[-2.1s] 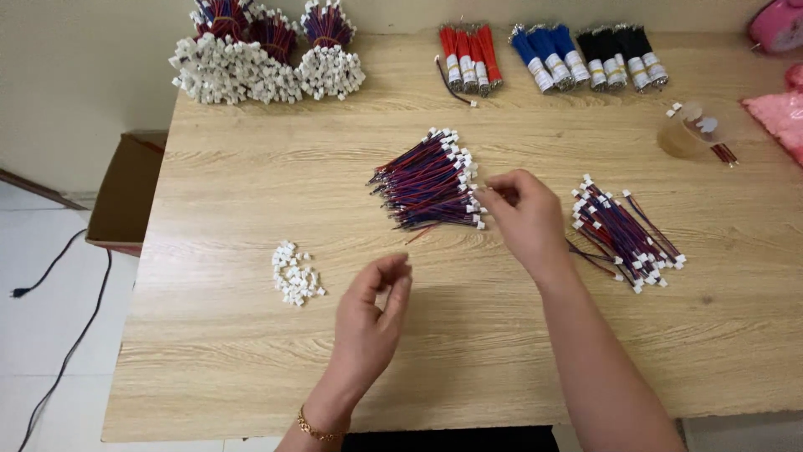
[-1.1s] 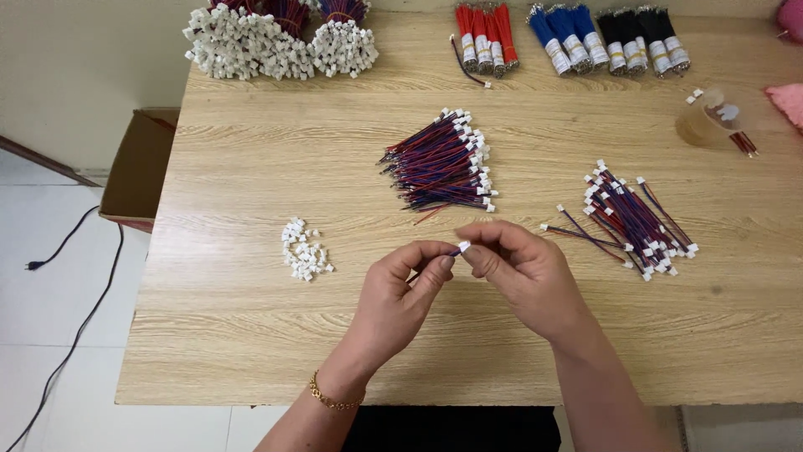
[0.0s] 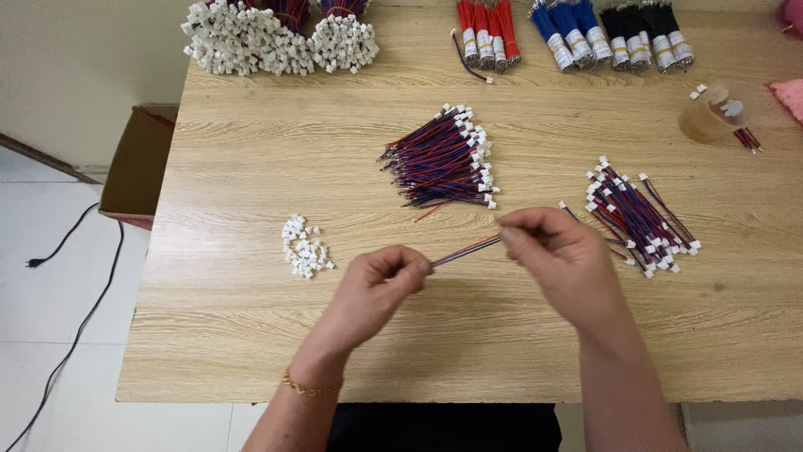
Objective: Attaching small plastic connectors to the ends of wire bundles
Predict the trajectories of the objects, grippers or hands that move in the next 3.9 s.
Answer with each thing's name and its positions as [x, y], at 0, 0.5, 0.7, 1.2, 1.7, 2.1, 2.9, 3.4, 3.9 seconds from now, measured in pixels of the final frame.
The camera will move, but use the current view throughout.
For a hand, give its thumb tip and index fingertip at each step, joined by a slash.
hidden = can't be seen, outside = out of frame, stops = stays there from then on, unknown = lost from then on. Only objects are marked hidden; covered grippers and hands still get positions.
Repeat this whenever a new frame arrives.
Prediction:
red and blue wire lead with white plug: [462, 252] [448, 262] [440, 268] [438, 260] [432, 269] [445, 260] [442, 267] stops
left hand: [423, 266]/[428, 272] [430, 267]/[432, 271] [431, 266]/[433, 270] [426, 260]/[428, 261] [422, 272]/[421, 274] [317, 232]/[309, 221] [419, 265]/[417, 252] [422, 267]/[425, 256] [422, 267]/[426, 257]
right hand: [503, 237]/[503, 225] [451, 265]/[449, 253] [447, 270]/[442, 268] [449, 264]/[449, 264] [444, 272]/[437, 270] [449, 263]/[447, 260] [444, 275]/[450, 276] stops

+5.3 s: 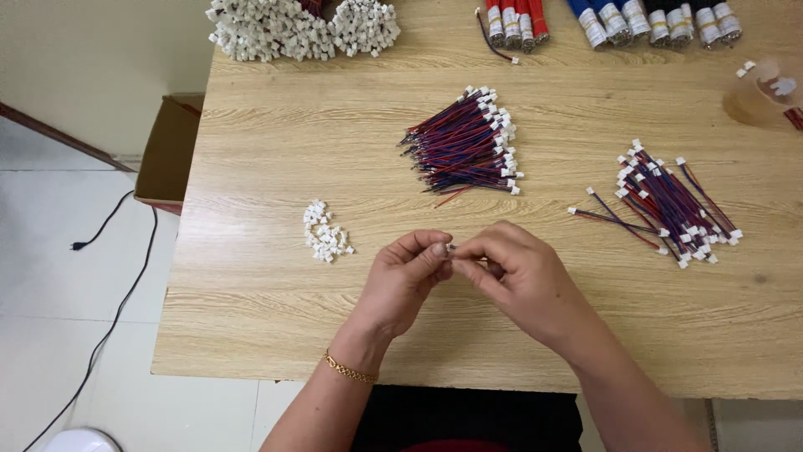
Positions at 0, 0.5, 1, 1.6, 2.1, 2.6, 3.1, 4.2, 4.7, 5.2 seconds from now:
red and blue wire lead with white plug: [459, 254] [469, 254] [477, 257] [615, 235] stops
small white plastic connector: [449, 249] [451, 249] [461, 250] hidden hidden hidden hidden [565, 223] stops
red and blue wire lead with white plug: hidden hidden hidden [472, 186] [473, 190] [483, 231] [486, 248] [462, 250] stops
left hand: [444, 247]/[447, 240] [445, 247]/[450, 241] [458, 251]/[462, 244] [447, 249]/[449, 231] [449, 251]/[452, 229] [484, 238]/[480, 197] [471, 256]/[475, 255] [463, 257]/[458, 245] [456, 248]/[458, 245] [447, 249]/[448, 250]
right hand: [459, 263]/[456, 257] [465, 252]/[472, 260] [467, 250]/[474, 260] [510, 203]/[522, 192] [505, 202]/[516, 195] [507, 234]/[508, 222] [508, 239]/[507, 231] [473, 255]/[471, 254] [470, 253]/[472, 253] [473, 251]/[470, 241]

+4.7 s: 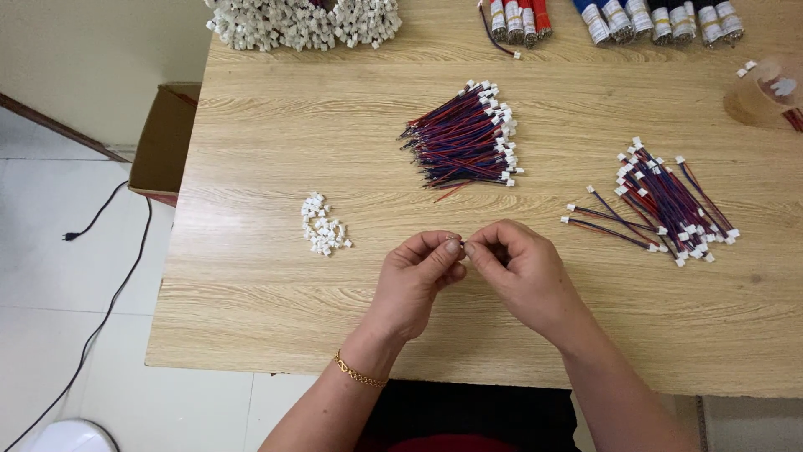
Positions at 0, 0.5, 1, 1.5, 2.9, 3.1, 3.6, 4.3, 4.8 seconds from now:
small white plastic connector: hidden hidden hidden [384, 242] [446, 253] [446, 253] [451, 259] [444, 249] [447, 249]
left hand: [455, 243]/[457, 240] [446, 244]/[446, 245] [351, 248]/[354, 233] [385, 247]/[385, 242] [437, 252]/[446, 243] [439, 251]/[446, 242] [443, 256]/[448, 248] [435, 246]/[444, 241] [439, 247]/[446, 242]
right hand: [470, 248]/[471, 248] [472, 246]/[469, 237] [464, 253]/[464, 253] [461, 260]/[461, 262] [462, 263]/[468, 269] [464, 265]/[470, 267] [466, 263]/[472, 265] [458, 269]/[459, 266] [463, 256]/[472, 263]

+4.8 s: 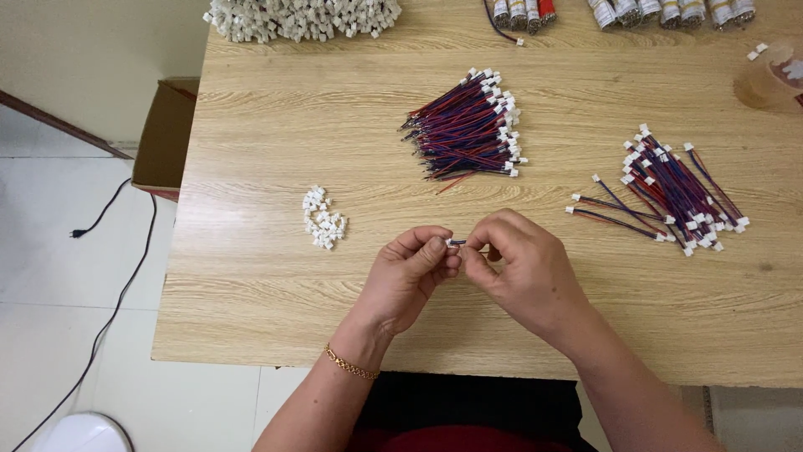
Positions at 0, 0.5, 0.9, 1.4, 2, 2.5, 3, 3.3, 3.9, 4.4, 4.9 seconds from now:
red and blue wire lead with white plug: [462, 244] [463, 246] [522, 221] [621, 206] stops
small white plastic connector: [449, 241] [451, 244] [508, 220] [542, 202] [582, 181] stops
red and blue wire lead with white plug: hidden hidden hidden [471, 169] [469, 205] [491, 215] [460, 241] [468, 229] [459, 230] [459, 236] [458, 240]
left hand: [441, 239]/[448, 234] [445, 243]/[450, 237] [463, 244]/[463, 225] [447, 242]/[450, 226] [479, 217]/[476, 173] [440, 229]/[442, 234] [456, 243]/[457, 247] [436, 223]/[447, 225] [441, 227]/[446, 227] [351, 232]/[344, 217] [361, 225]/[362, 219]
right hand: [465, 248]/[474, 254] [464, 242]/[468, 253] [518, 230]/[527, 230] [503, 178]/[512, 158] [491, 210]/[482, 191] [540, 218]/[546, 192] [471, 243]/[466, 237] [479, 237]/[477, 235] [472, 233]/[470, 217] [467, 240]/[464, 239] [462, 244]/[463, 242]

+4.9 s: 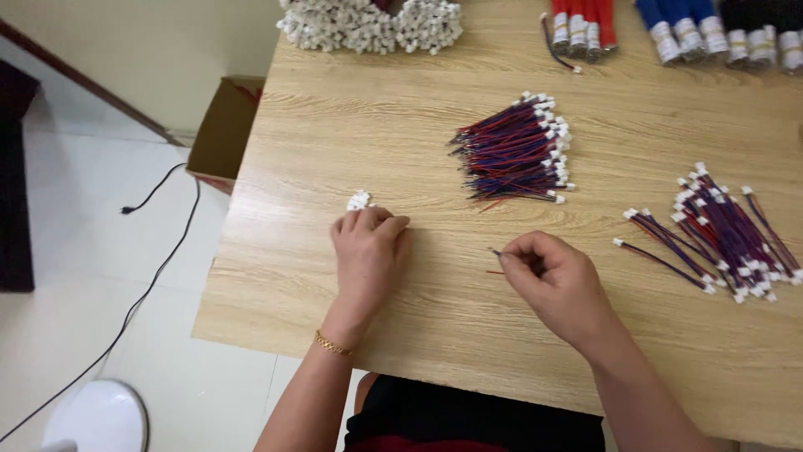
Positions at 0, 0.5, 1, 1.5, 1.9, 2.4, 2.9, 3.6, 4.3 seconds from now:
small white plastic connector: hidden [486, 248] [497, 257] [494, 256] [493, 251] [490, 252] [493, 256] [496, 258] [500, 262]
left hand: [404, 232]/[406, 226] [488, 258]/[488, 239] [490, 256]/[492, 246] [492, 255]/[493, 253] [482, 253]/[487, 246] [482, 254]/[486, 246] [484, 256]/[489, 248] [485, 255]/[491, 247] [493, 260]/[498, 254]
right hand: [505, 262]/[505, 260] [510, 266]/[513, 267] [512, 264]/[516, 265] [508, 263]/[512, 264] [514, 260]/[516, 263] [513, 267]/[516, 274] [511, 267]/[514, 272] stops

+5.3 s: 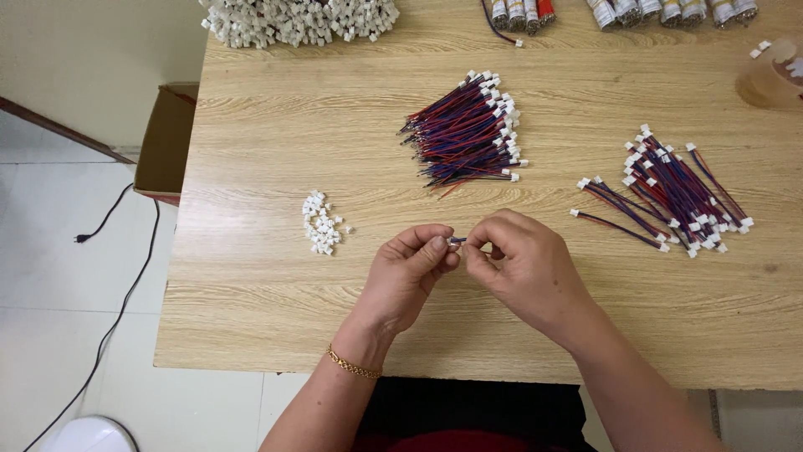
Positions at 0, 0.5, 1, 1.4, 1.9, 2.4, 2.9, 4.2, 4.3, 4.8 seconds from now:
small white plastic connector: [450, 240] [456, 239] hidden hidden hidden [413, 243] hidden hidden hidden hidden
red and blue wire lead with white plug: hidden hidden [470, 174] [486, 183] [482, 224] [489, 222] [465, 233] [467, 236] [466, 234] [457, 240]
left hand: [442, 239]/[449, 232] [449, 240]/[453, 232] [418, 241]/[416, 225] [457, 221]/[454, 184] [481, 226]/[492, 220] [449, 231]/[454, 230] [459, 243]/[448, 202] [457, 226]/[460, 231] [453, 225]/[458, 232] [448, 239]/[449, 241]
right hand: [465, 249]/[470, 253] [462, 242]/[466, 249] [509, 190]/[519, 172] [520, 199]/[523, 187] [511, 227]/[511, 211] [518, 214]/[522, 194] [478, 243]/[475, 241] [476, 239]/[474, 246] [474, 234]/[472, 243] [465, 244]/[453, 235]

